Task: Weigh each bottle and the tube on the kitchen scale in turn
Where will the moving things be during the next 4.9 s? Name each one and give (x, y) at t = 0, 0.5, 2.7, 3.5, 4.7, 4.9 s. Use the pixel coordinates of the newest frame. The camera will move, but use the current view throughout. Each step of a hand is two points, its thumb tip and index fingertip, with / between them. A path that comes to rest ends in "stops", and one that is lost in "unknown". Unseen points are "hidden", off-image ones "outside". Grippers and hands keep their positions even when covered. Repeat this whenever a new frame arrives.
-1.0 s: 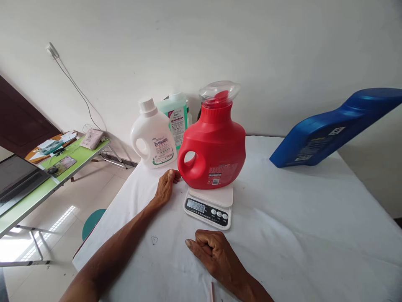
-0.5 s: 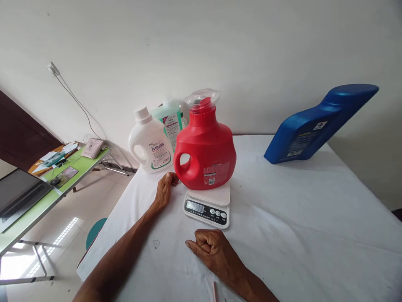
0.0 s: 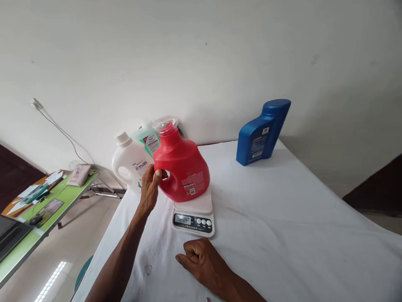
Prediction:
red detergent bottle: (180, 166) (186, 152) (178, 142) stops
blue motor oil bottle: (261, 136) (261, 136) (254, 143) (185, 172) (189, 171) (189, 171)
left hand: (160, 169)/(164, 174) (181, 148)/(169, 161) (262, 145)/(243, 138) (185, 182)/(177, 170) (163, 187)/(167, 190) (164, 188)/(167, 190)

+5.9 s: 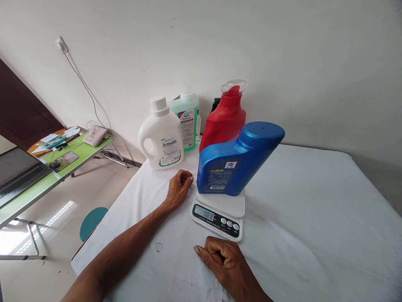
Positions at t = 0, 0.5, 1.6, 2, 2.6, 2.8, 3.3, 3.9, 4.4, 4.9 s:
blue motor oil bottle: (232, 164) (232, 164) (232, 164) (228, 164) (159, 169) (160, 170) (161, 170) stops
left hand: (192, 177)/(192, 178) (194, 177)/(192, 179) (214, 176)/(201, 153) (229, 176)/(214, 156) (158, 177)/(151, 168) (160, 177)/(153, 171) (147, 177)/(149, 173) (160, 183)/(157, 178) (224, 165)/(220, 154) (229, 129)/(215, 138)

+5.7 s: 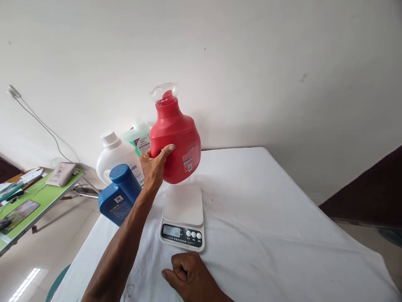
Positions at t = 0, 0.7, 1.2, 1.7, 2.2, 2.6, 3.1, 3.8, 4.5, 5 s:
red detergent bottle: (176, 143) (171, 178) (174, 175) stops
left hand: (173, 144)/(162, 158) (164, 181)/(155, 190) (165, 181)/(160, 190) (153, 224)/(152, 211) (146, 220)/(152, 218) (147, 221)/(152, 218) (149, 222)/(152, 218) (149, 221)/(152, 217) (150, 221)/(150, 208) (164, 183)/(159, 189)
right hand: (169, 277)/(188, 279) (167, 274)/(187, 278) (164, 273)/(188, 277) (164, 270)/(187, 276) (165, 270)/(187, 277) (163, 269)/(187, 277) (166, 270)/(187, 277) stops

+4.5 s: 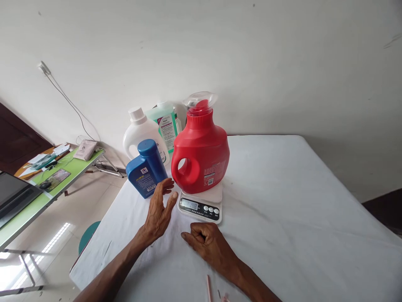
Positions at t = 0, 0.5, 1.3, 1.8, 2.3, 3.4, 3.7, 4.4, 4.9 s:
red detergent bottle: (201, 154) (204, 153) (256, 127) (280, 116) (279, 116) (272, 117) stops
blue motor oil bottle: (146, 171) (146, 171) (146, 171) (146, 171) (146, 171) (148, 169) (166, 152) (205, 156) (207, 156)
left hand: (174, 191)/(173, 181) (192, 157)/(184, 164) unknown

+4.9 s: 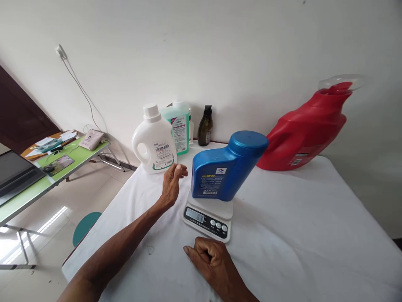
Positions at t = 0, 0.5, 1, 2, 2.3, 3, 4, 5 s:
blue motor oil bottle: (224, 169) (224, 169) (224, 169) (224, 169) (224, 169) (224, 169) (224, 170) (312, 155)
left hand: (179, 164)/(187, 172) (176, 168)/(180, 183) (179, 169)/(181, 183) (182, 171)/(182, 183) (182, 171)/(182, 184) (183, 172)/(183, 184) (223, 179)/(210, 162) (318, 161)/(298, 140)

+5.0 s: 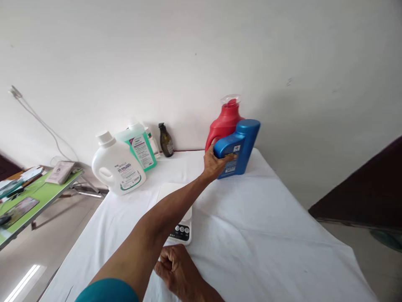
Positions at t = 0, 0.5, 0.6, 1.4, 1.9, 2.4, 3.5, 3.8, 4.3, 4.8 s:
white detergent bottle: (118, 166) (118, 166) (118, 166) (120, 166) (118, 167) (152, 163) (166, 167) stops
left hand: (239, 156)/(225, 142) (210, 164)/(200, 154) (182, 168)/(177, 160) (110, 162)/(107, 170) (108, 165)/(105, 172) (131, 163)/(131, 169) (141, 172)/(145, 173) (117, 178)/(134, 189) (129, 186)/(139, 198) (135, 186)/(141, 199)
right hand: (155, 266)/(173, 269) (154, 262)/(174, 266) stops

